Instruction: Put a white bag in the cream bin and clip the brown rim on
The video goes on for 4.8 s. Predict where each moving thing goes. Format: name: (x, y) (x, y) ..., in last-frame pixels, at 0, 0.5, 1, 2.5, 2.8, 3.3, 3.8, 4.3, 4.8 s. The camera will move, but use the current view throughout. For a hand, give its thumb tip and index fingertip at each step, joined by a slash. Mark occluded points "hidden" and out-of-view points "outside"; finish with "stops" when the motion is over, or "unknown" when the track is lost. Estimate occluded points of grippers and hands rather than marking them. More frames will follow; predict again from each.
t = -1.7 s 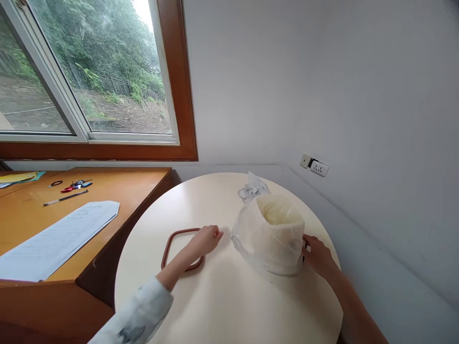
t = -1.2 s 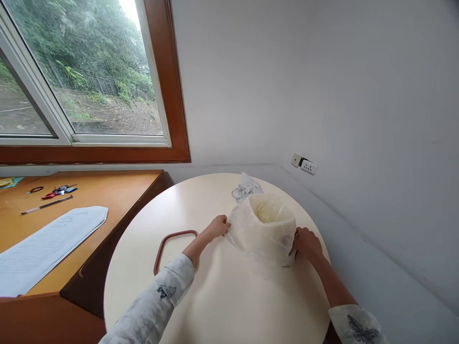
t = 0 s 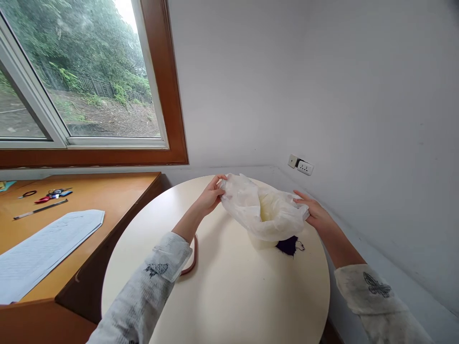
brown square rim: (185, 257) (185, 257) (185, 257) (185, 257) (185, 257) (185, 257) (185, 257) (185, 257) (172, 255)
white plastic bag: (263, 210) (269, 207) (278, 197) (230, 180) (225, 188) (215, 205) (185, 204) (159, 209) (151, 217)
left hand: (226, 194)/(227, 181) (211, 201)/(218, 207) (219, 191)/(218, 197) (208, 156)/(215, 156) (186, 179)/(185, 176) (210, 214)/(197, 167) (170, 219)/(184, 208) (144, 216)/(156, 196) (156, 225)/(157, 217)
right hand: (294, 198)/(292, 192) (318, 205)/(315, 196) (331, 187)/(327, 181) (248, 197)/(246, 202) (259, 191)/(256, 189) (239, 194)/(232, 197) (221, 184)/(209, 181) (203, 203)/(198, 186) (180, 273)/(178, 262)

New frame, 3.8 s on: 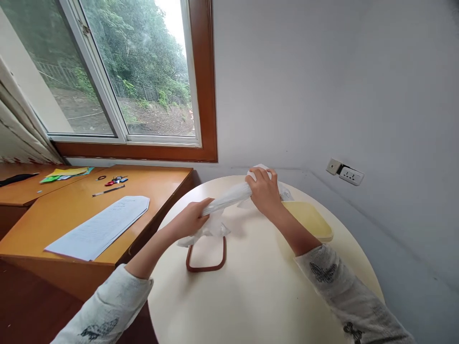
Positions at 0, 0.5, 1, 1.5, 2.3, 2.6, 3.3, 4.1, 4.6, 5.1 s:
brown square rim: (207, 250) (207, 250) (207, 248) (219, 239) (228, 251) (245, 262) (284, 274) (316, 260) stops
white plastic bag: (224, 202) (196, 202) (187, 208) (183, 215) (185, 220) stops
white plastic bag: (285, 193) (285, 193) (285, 193) (285, 193) (285, 193) (285, 193) (285, 193) (283, 194) (278, 192) (304, 181)
cream plastic bin: (306, 229) (306, 229) (306, 229) (306, 229) (283, 213) (265, 208) (243, 240) stops
left hand: (209, 215)/(221, 205) (183, 207)/(193, 190) (191, 216)/(191, 209) (208, 218)/(203, 202) (229, 271)/(233, 273) (246, 287)/(249, 292) (291, 307)/(290, 313) (243, 237)/(242, 245) (238, 235)/(236, 245) (250, 218)/(248, 204)
right hand: (258, 185)/(246, 181) (236, 201)/(232, 185) (213, 267)/(211, 256) (231, 252)/(228, 241) (284, 218)/(285, 220) (265, 215)/(265, 207) (295, 259)/(287, 256) (294, 199)/(286, 194) (281, 186)/(283, 185) (312, 172)/(311, 168)

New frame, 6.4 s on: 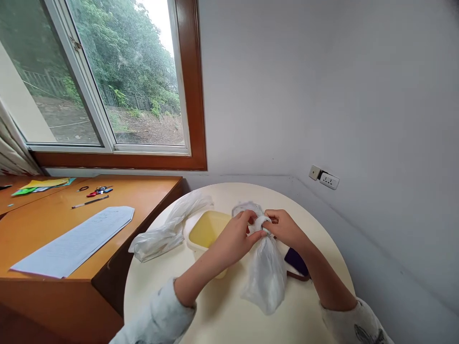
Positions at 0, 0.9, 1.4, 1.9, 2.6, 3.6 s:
white plastic bag: (263, 258) (269, 238) (268, 232) (271, 233) (276, 230) (269, 170)
left hand: (265, 233)/(261, 225) (259, 207)/(257, 208) (256, 199)/(252, 203) (253, 204)/(251, 201) (255, 198)/(252, 199) (264, 185)/(262, 191)
right hand: (262, 223)/(268, 228) (269, 213)/(269, 211) (267, 208)/(265, 202) (270, 207)/(265, 203) (276, 205)/(274, 198) (334, 135)/(342, 131)

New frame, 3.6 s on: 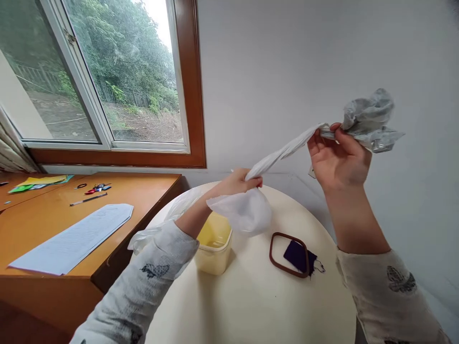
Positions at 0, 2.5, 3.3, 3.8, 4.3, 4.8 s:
white plastic bag: (269, 167) (216, 233) (234, 202) (229, 217) (222, 215) (228, 211)
left hand: (264, 182)/(261, 189) (202, 240)/(201, 242) (235, 212)/(230, 207) (237, 210)/(222, 212) (221, 207)/(212, 208) (216, 195)/(215, 191)

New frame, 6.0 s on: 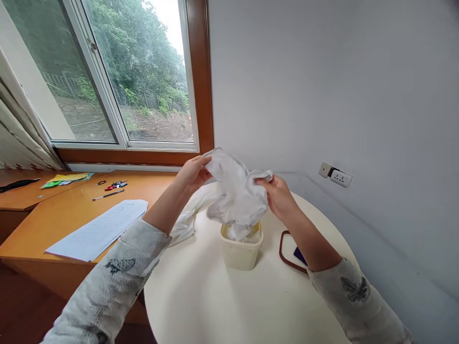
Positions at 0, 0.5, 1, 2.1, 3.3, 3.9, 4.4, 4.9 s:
white plastic bag: (238, 196) (239, 201) (232, 248) (239, 229) (239, 246) (239, 234) (237, 236) (235, 237)
left hand: (213, 158)/(214, 156) (196, 180)/(194, 180) (194, 226)/(191, 233) (223, 243)/(226, 251) (225, 213)/(214, 223) (201, 206)/(193, 218) (196, 216)/(190, 226) (223, 236)/(234, 234)
right hand: (256, 180)/(255, 178) (297, 182)/(295, 181) (293, 219)/(286, 213) (258, 194)/(258, 198) (262, 223)/(269, 236) (282, 221)/(290, 235) (289, 223)/(292, 234) (268, 237)/(262, 238)

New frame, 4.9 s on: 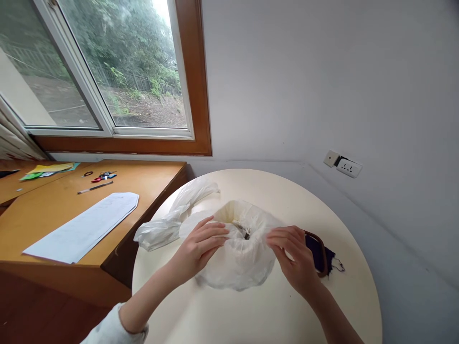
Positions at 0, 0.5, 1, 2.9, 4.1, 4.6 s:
white plastic bag: (233, 245) (230, 252) (236, 254) (239, 265) (239, 266) (244, 261)
cream plastic bin: (237, 241) (237, 241) (239, 245) (240, 251) (241, 245) (247, 242)
left hand: (219, 244)/(232, 242) (228, 271)/(235, 278) (246, 280)/(246, 247) (230, 282)/(232, 245) (236, 266)/(233, 235) unknown
right hand: (273, 244)/(267, 246) (269, 236)/(267, 222) (282, 237)/(274, 233) (263, 229)/(253, 228) (252, 269)/(253, 225) (256, 254)/(265, 223)

